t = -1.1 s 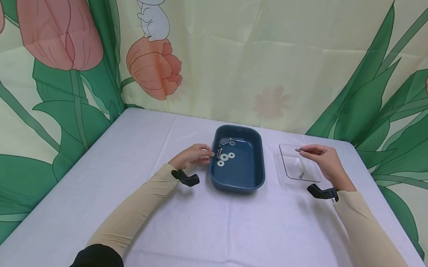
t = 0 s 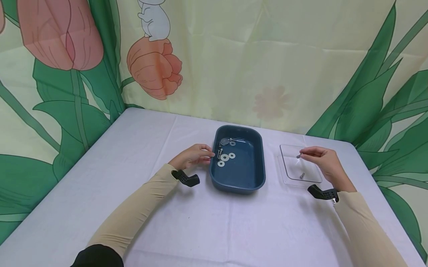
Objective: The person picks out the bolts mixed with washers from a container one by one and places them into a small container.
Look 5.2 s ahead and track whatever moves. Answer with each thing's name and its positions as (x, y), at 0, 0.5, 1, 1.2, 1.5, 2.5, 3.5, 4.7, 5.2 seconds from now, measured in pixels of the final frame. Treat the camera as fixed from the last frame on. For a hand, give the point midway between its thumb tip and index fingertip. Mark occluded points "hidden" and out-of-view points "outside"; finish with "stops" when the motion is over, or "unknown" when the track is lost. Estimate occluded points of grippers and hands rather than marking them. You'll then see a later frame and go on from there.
small silver bolt: (298, 156) (297, 175) (297, 175) (297, 175) (297, 175) hidden hidden hidden hidden
right hand: (304, 154) (305, 152) (302, 152) (302, 152) (298, 150) (274, 137) (232, 144) (222, 153) (221, 155)

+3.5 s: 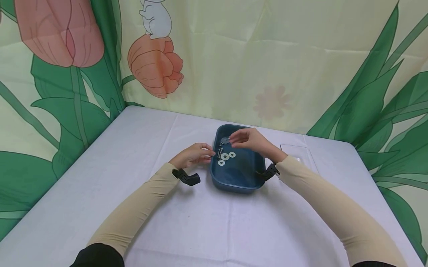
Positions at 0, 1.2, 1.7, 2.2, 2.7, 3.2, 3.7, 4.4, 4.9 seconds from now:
right hand: (233, 143) (222, 152) (222, 154) (223, 156) (222, 159) stops

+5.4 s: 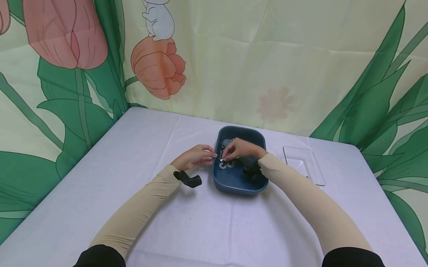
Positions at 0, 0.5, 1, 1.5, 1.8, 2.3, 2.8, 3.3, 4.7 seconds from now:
small silver bolt: (222, 159) (223, 155) (223, 152) (223, 149) (223, 148) (228, 142) (235, 139) (243, 138) (261, 138)
right hand: (226, 160) (227, 155) (227, 152) (227, 150) (228, 148) (233, 143) (239, 139) (247, 138) (266, 138)

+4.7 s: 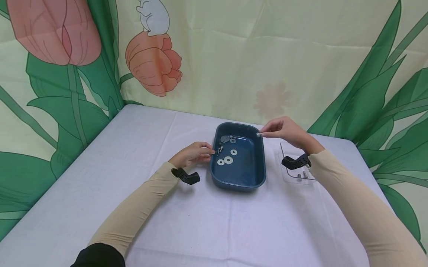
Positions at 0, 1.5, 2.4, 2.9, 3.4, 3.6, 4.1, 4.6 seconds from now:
small silver bolt: (259, 134) (277, 136) (287, 135) (294, 137) (298, 138) (299, 138) (300, 140) (304, 141)
right hand: (263, 135) (283, 137) (293, 137) (300, 139) (304, 140) (305, 141) (306, 142) (310, 144)

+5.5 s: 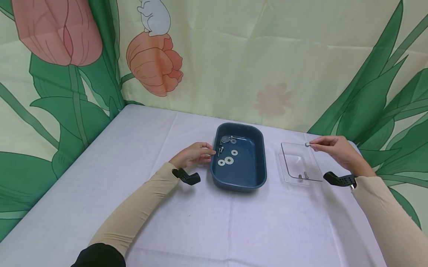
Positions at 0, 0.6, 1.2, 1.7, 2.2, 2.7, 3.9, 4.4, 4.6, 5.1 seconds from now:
small silver bolt: (308, 145) (308, 147) (307, 152) (299, 167) (299, 167) (299, 167) hidden hidden hidden hidden
right hand: (314, 147) (313, 147) (310, 150) (310, 151) (311, 150) (309, 147) (276, 134) (266, 133) (263, 133) (257, 133)

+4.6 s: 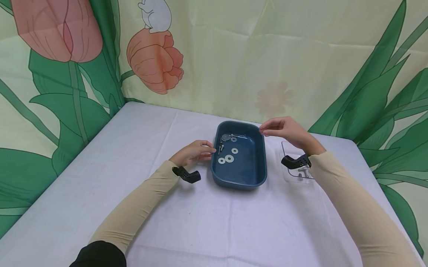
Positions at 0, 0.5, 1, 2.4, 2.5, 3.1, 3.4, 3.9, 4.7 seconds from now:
right hand: (264, 132) (257, 131) (251, 131) (242, 137) (242, 137) (237, 139) (235, 139) (232, 140) (230, 140)

